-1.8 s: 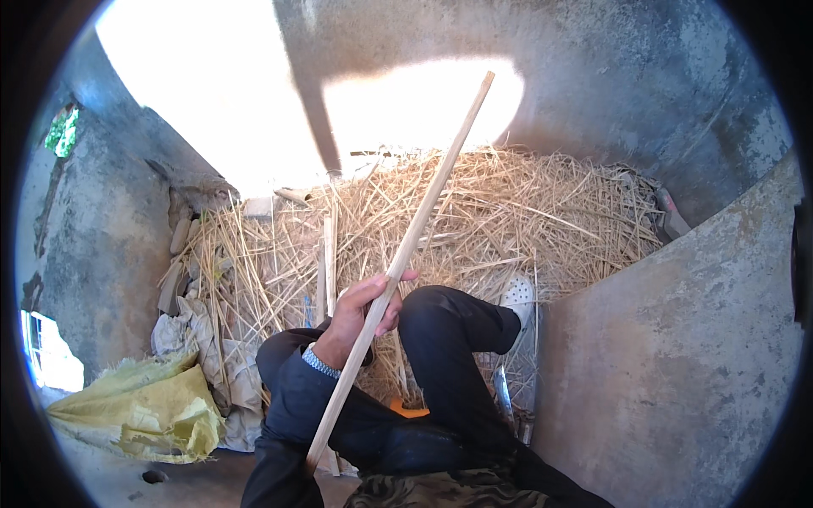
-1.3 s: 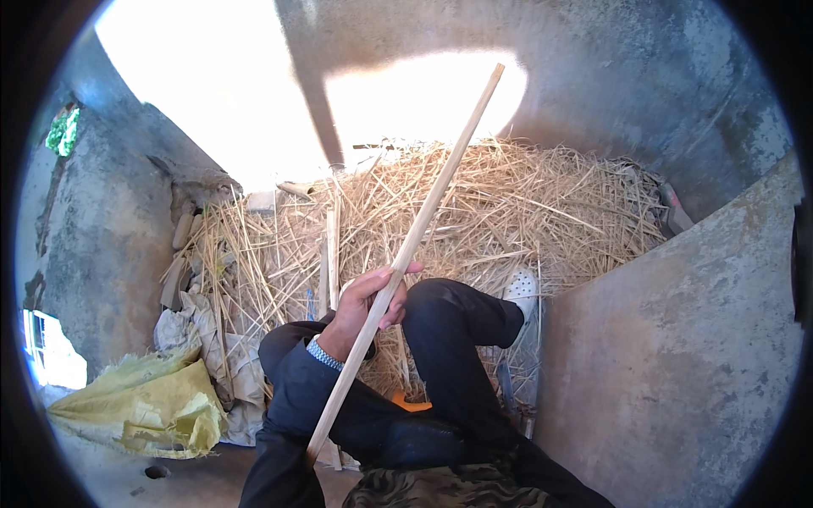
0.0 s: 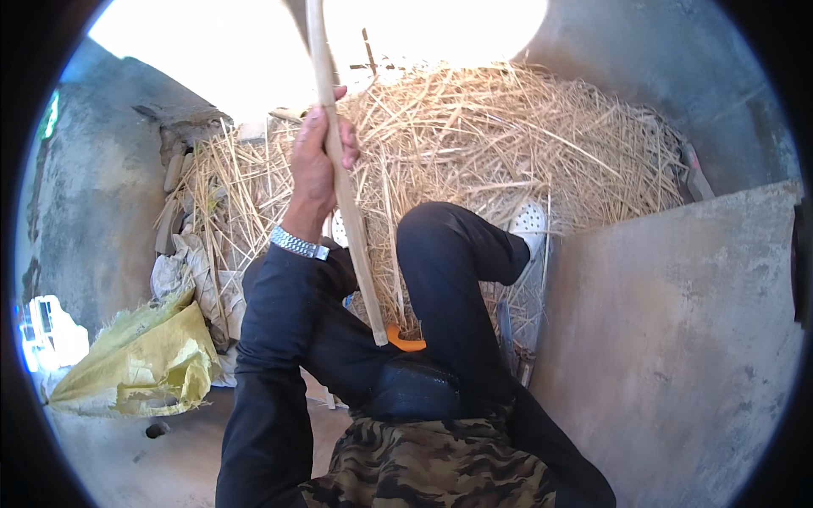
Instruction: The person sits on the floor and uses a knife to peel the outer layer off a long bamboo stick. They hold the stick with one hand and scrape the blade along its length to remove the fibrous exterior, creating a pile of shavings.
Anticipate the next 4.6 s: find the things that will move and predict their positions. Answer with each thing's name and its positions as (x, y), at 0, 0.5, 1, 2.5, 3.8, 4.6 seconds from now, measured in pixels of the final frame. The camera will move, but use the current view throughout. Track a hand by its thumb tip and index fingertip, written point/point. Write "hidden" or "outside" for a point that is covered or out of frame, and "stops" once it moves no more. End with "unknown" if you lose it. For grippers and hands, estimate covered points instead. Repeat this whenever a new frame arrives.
long bamboo strip: (334, 146) (335, 152) (345, 159) (379, 133) (419, 127) (454, 147)
blue utility knife: hidden hidden (508, 369) (486, 50) (468, 105) (542, 62)
long steel knife: (507, 335) (505, 338) (529, 335) hidden hidden hidden
left hand: (323, 106)/(350, 90) (323, 117)/(350, 100) (335, 123)/(365, 109) (378, 152)/(397, 130) (403, 182)/(404, 150) (403, 253)/(406, 216)
right hand: (496, 361)/(502, 363) (509, 355)/(516, 358) (520, 360)/(525, 363) (488, 66)/(482, 65) (442, 115)/(488, 132) (528, 57)/(554, 96)

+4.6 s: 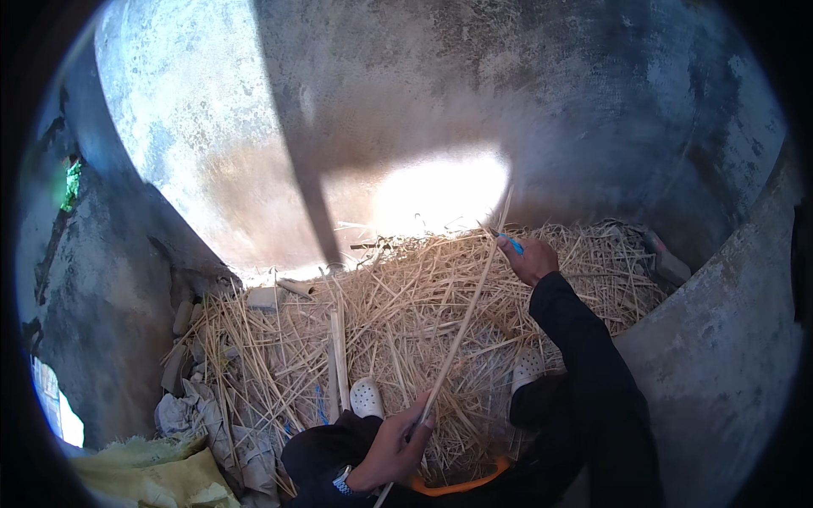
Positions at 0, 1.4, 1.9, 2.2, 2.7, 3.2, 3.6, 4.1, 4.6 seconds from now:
long bamboo strip: (457, 340) (447, 328) (427, 327) (435, 333) (437, 337) (442, 340) (449, 339) (483, 351) (433, 336)
blue utility knife: (508, 243) (470, 283) (455, 331) (464, 308) (456, 333) (476, 294) (490, 280) (554, 248) (466, 303)
left hand: (434, 423)/(429, 396) (451, 367)/(454, 375) (435, 363)/(440, 362) (437, 374)/(437, 363) (433, 384)/(432, 375) (434, 395)/(425, 388) (430, 407)/(424, 396) (442, 432)/(439, 416) (424, 388)/(419, 365)
right hand: (498, 244)/(522, 266) (450, 293)/(458, 305) (440, 343)/(474, 332) (447, 322)/(481, 316) (446, 333)/(478, 324) (459, 305)/(493, 305) (469, 291)/(500, 294) (535, 242)/(555, 264) (441, 326)/(477, 325)

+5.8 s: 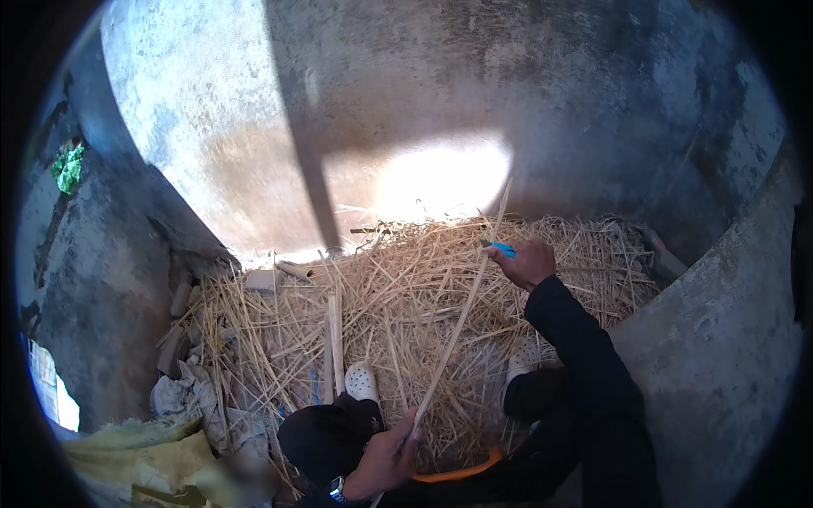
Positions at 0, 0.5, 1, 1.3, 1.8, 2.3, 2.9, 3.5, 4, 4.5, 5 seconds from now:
long bamboo strip: (455, 338) (424, 353) (434, 330) (433, 323) (439, 316) (441, 322) (447, 325) (430, 345) (449, 325) (442, 317) (458, 337)
blue utility knife: (503, 249) (509, 267) (457, 314) (454, 316) (474, 284) (455, 330) (489, 267) (484, 296) (473, 307) (470, 297) (501, 260)
left hand: (420, 435)/(418, 410) (404, 419)/(418, 399) (432, 357)/(435, 336) (428, 360)/(424, 336) (435, 366)/(427, 341) (430, 375)/(426, 348) (427, 401)/(423, 374) (412, 421)/(423, 403) (443, 361)/(451, 342) (429, 375)/(430, 351) (423, 446)/(422, 420)
right hand: (489, 254)/(516, 264) (494, 269)/(518, 281) (442, 322)/(470, 315) (440, 322)/(475, 321) (451, 305)/(484, 307) (441, 334)/(476, 328) (467, 281)/(499, 283) (468, 303)/(500, 305) (457, 312)/(489, 308) (455, 311)/(492, 299) (485, 264)/(515, 274)

